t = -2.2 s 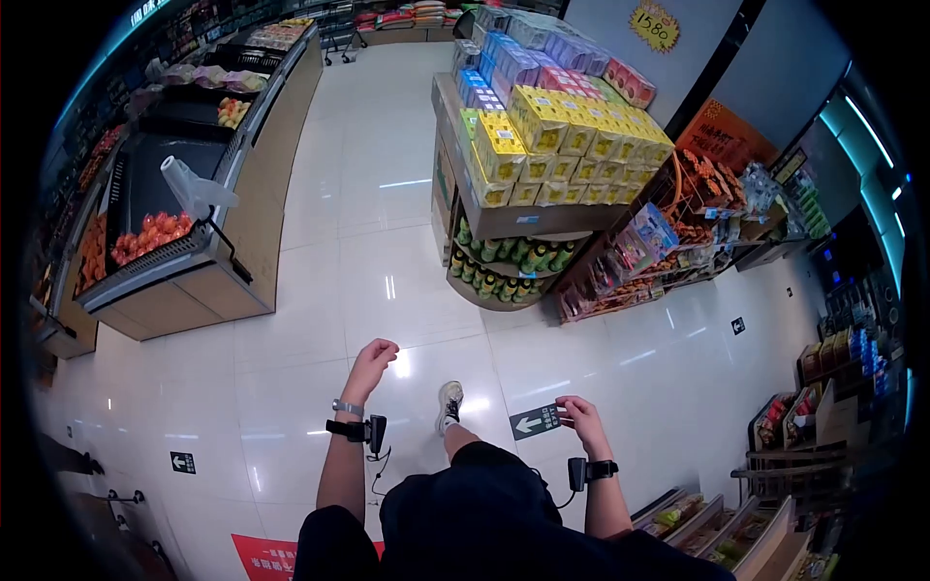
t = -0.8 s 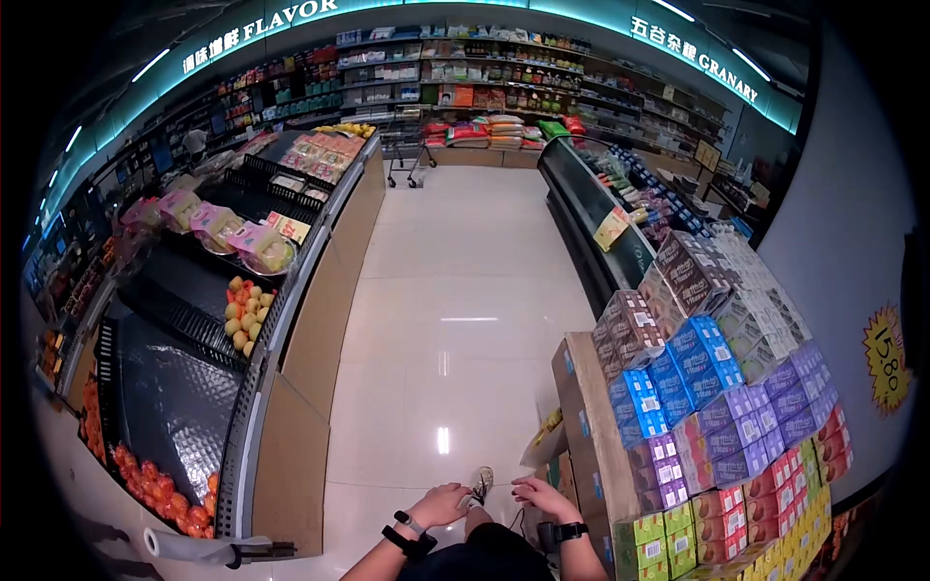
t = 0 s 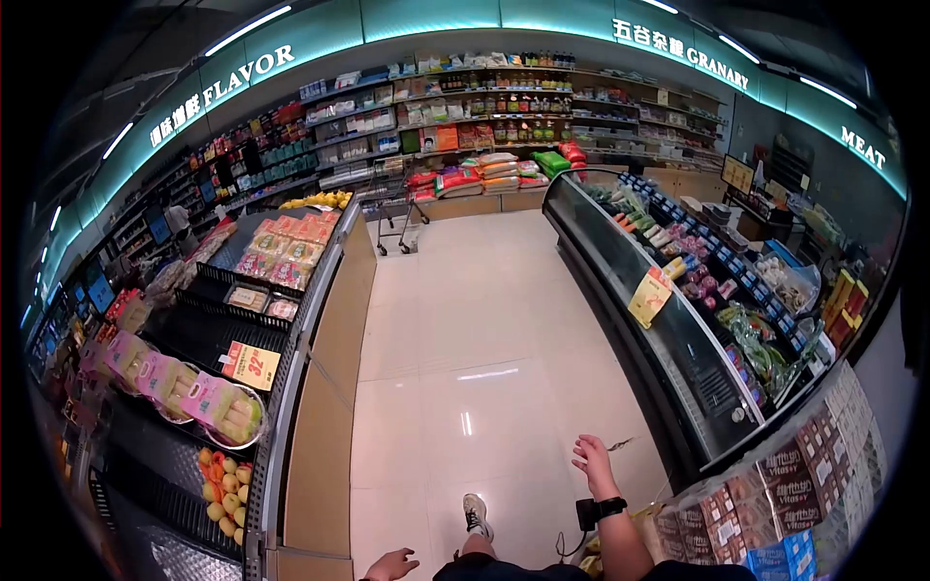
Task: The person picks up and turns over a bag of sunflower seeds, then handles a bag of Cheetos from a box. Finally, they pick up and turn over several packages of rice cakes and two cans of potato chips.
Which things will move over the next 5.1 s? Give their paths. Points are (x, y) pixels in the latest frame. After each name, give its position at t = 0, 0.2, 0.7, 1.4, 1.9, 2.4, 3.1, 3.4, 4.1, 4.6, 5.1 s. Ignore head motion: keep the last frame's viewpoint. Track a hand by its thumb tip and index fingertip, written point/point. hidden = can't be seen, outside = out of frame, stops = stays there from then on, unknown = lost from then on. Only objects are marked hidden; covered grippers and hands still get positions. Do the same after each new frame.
left hand: (418, 559)/(409, 548) (393, 475)/(383, 467) (469, 363)/(467, 361) (409, 286)/(401, 288) (418, 156)/(416, 152) unknown
right hand: (585, 435)/(580, 432) (578, 358)/(577, 354) (589, 334)/(590, 335) (499, 225)/(499, 224) (531, 189)/(533, 190) unknown

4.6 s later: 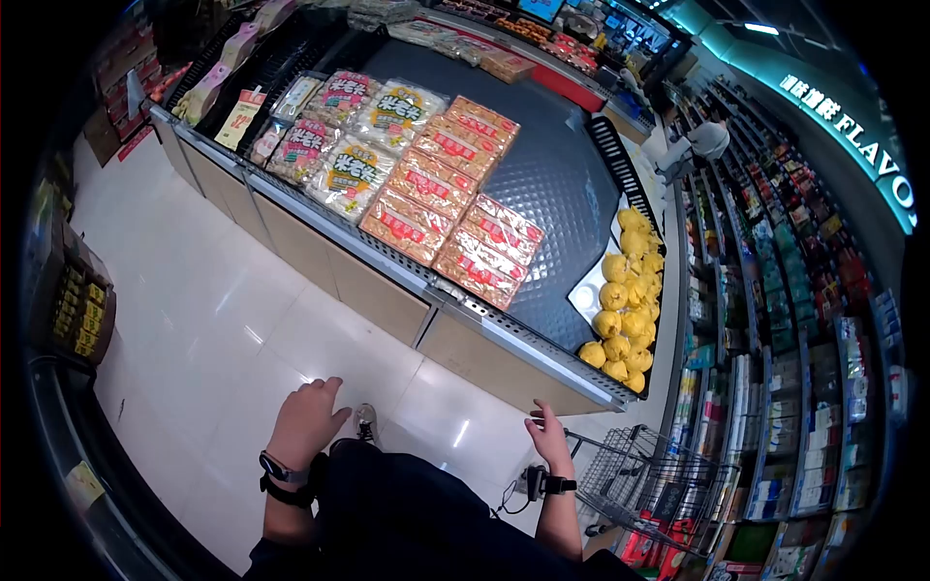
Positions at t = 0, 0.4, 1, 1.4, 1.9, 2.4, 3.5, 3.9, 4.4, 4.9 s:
red-labeled cracker pack: (480, 270) (480, 270) (479, 276) (488, 272) (550, 219) (523, 207) (521, 165) stops
red-labeled cracker pack: (455, 148) (455, 148) (455, 148) (455, 148) (455, 148) (455, 148) (458, 147) (489, 94) (496, 101) (495, 105)
left hand: (348, 411)/(337, 383) (331, 323)/(331, 314) (410, 253)/(423, 228) (478, 228)/(487, 211) (458, 219)/(472, 203) (458, 217)/(468, 204) (425, 145)/(421, 132) (455, 94)/(454, 79) (467, 103)/(468, 83) (391, 168)/(400, 154)
right hand: (527, 416)/(537, 396) (515, 322)/(526, 310) (504, 276)/(513, 282) (510, 276)/(520, 281) (582, 227)/(582, 227) (549, 210)/(555, 210) (479, 154)/(497, 151) (507, 108)/(518, 100) (511, 121)/(517, 120) (459, 199)/(467, 205)

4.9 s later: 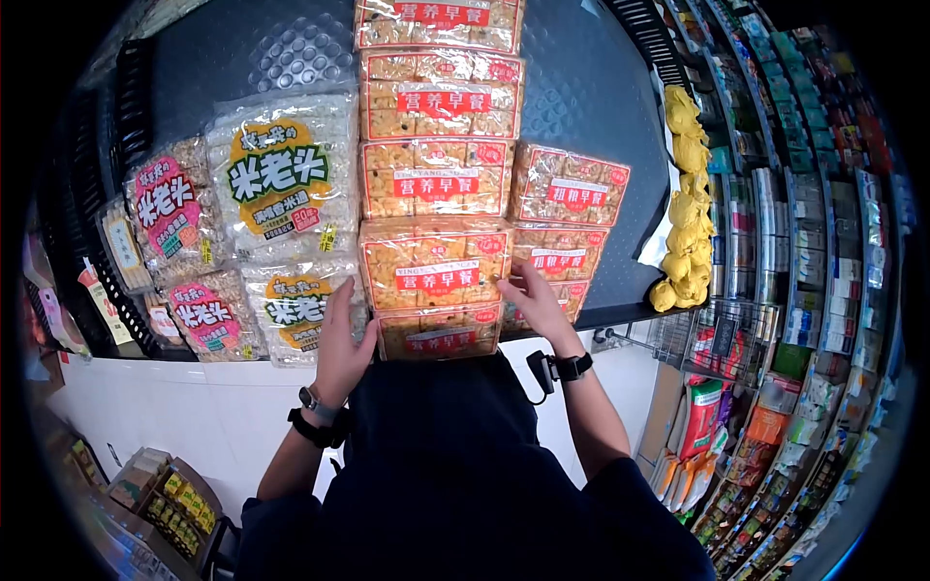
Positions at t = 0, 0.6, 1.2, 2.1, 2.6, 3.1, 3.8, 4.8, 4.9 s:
red-labeled cracker pack: (434, 267) (453, 272) (616, 211) (629, 222) (642, 280) (653, 252) (590, 50) (588, 43) (588, 43)
red-labeled cracker pack: (439, 334) (439, 334) (461, 329) (414, 304) (647, 126) (602, 121) (594, 123) (579, 115) (588, 119)
left hand: (377, 318)/(362, 274) (399, 313)/(380, 270) (425, 342)/(413, 298) (390, 367)/(345, 317) (621, 142)/(626, 92) (583, 115)/(594, 81) (566, 201)/(569, 160) (446, 269)/(440, 219) (349, 278)/(327, 232)
right hand: (500, 276)/(506, 257) (505, 278)/(516, 255) (669, 244)/(655, 232) (674, 253)/(662, 242) (674, 304)/(668, 293) (689, 278)/(676, 266) (669, 62)/(653, 55) (601, 123)/(633, 99) (557, 155)/(573, 124)

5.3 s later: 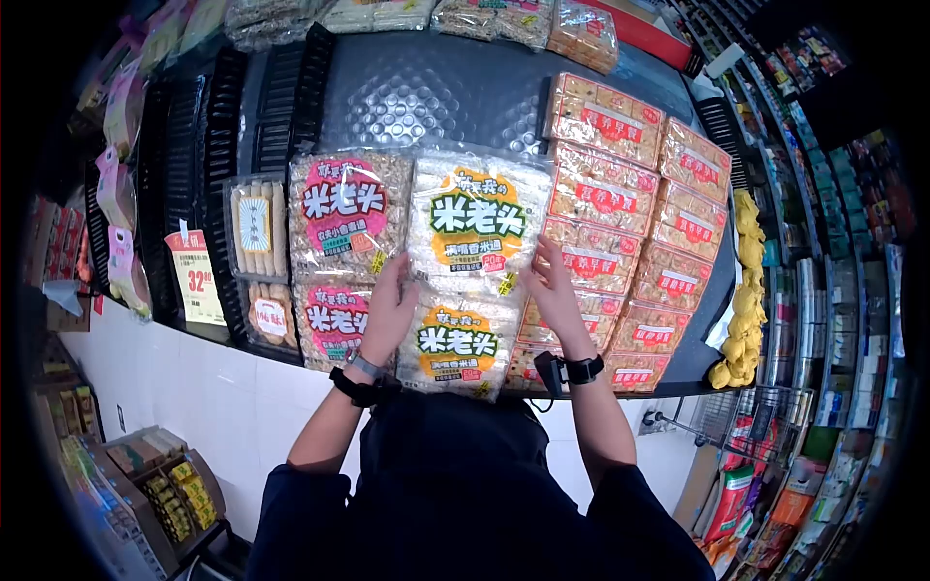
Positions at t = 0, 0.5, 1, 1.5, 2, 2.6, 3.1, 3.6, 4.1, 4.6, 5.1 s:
white and yellow rice cake bag: (475, 222) (496, 123) (494, 96) stops
pink-labeled wheat cake bag: (347, 212) (347, 212) (347, 212) (350, 213) (355, 202) (368, 90) (371, 98) stops
white and yellow rice cake bag: (458, 344) (458, 344) (458, 344) (458, 344) (458, 344) (458, 344) (455, 337) (454, 337) (531, 74) outside outside
pink-labeled wheat cake bag: (334, 322) (334, 322) (334, 322) (334, 322) (334, 322) (334, 322) (345, 323) (347, 325) (349, 325) (352, 328) (354, 296)
left hand: (418, 285)/(405, 252) (436, 176)/(430, 141) (444, 155)/(444, 113) (312, 186)/(295, 158) (346, 250)/(309, 212) (354, 148)/(341, 109) (317, 344)/(291, 314) (329, 345)/(301, 321) (333, 348)/(300, 324) (340, 355)/(306, 325) (309, 329)/(287, 307)
right hand: (523, 268)/(538, 237) (509, 191)/(554, 151) (520, 144)/(535, 104) (492, 213)/(503, 183) (383, 235)/(412, 192) (401, 155)/(399, 119) (500, 349)/(506, 339) (483, 367)/(490, 329) (603, 75)/(597, 69) (505, 5)/outside (609, 227)/(622, 202)

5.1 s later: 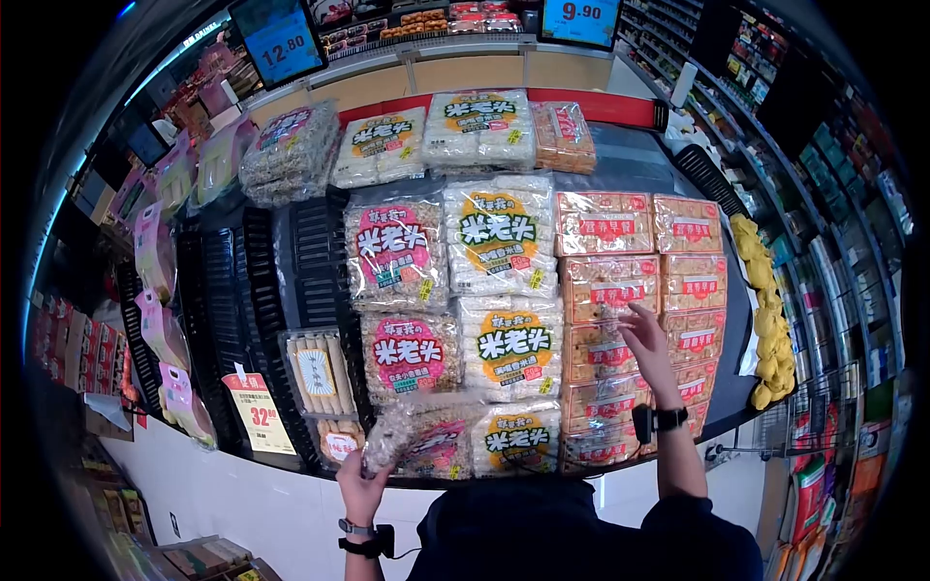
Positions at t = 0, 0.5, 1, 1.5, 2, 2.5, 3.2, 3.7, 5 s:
pink-labeled wheat cake bag: (421, 426) (362, 139) (370, 142) stops
left hand: (391, 460)/(368, 445) (309, 149)/(307, 149) (398, 210)/(388, 180) (453, 423)/(440, 393) (462, 433)/(450, 410) (500, 447)/(483, 428) (718, 457)/(730, 442) (669, 464)/(669, 450) outside
right hand: (622, 328)/(628, 300) (730, 441)/(739, 420) (686, 481)/(694, 461) (620, 395)/(642, 365) (602, 392)/(619, 365) (667, 423)/(685, 399) (741, 508)/(756, 499) (732, 465)/(745, 443) (634, 432)/(649, 417)

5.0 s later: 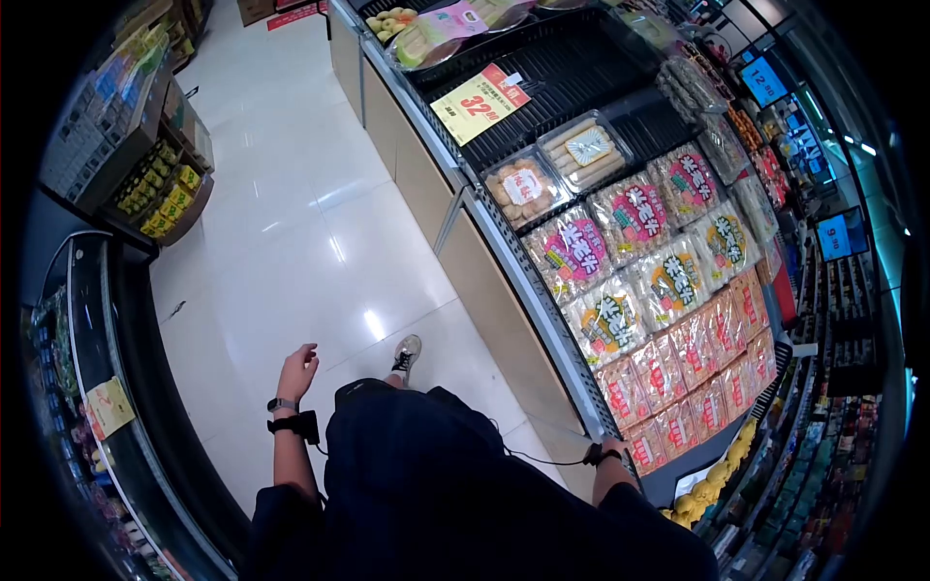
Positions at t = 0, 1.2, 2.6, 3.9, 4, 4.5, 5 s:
metal shopping cart: (643, 575) (643, 575) (643, 575) (675, 560) (675, 562) (666, 573) outside
left hand: (317, 357)/(316, 343) (347, 294)/(353, 281) (394, 557)/(390, 544) outside outside outside outside
right hand: (607, 430)/(619, 435) (605, 398)/(607, 402) (575, 509)/(574, 503) (638, 554)/(643, 548) (639, 556)/(640, 551) (628, 572)/(628, 569) outside

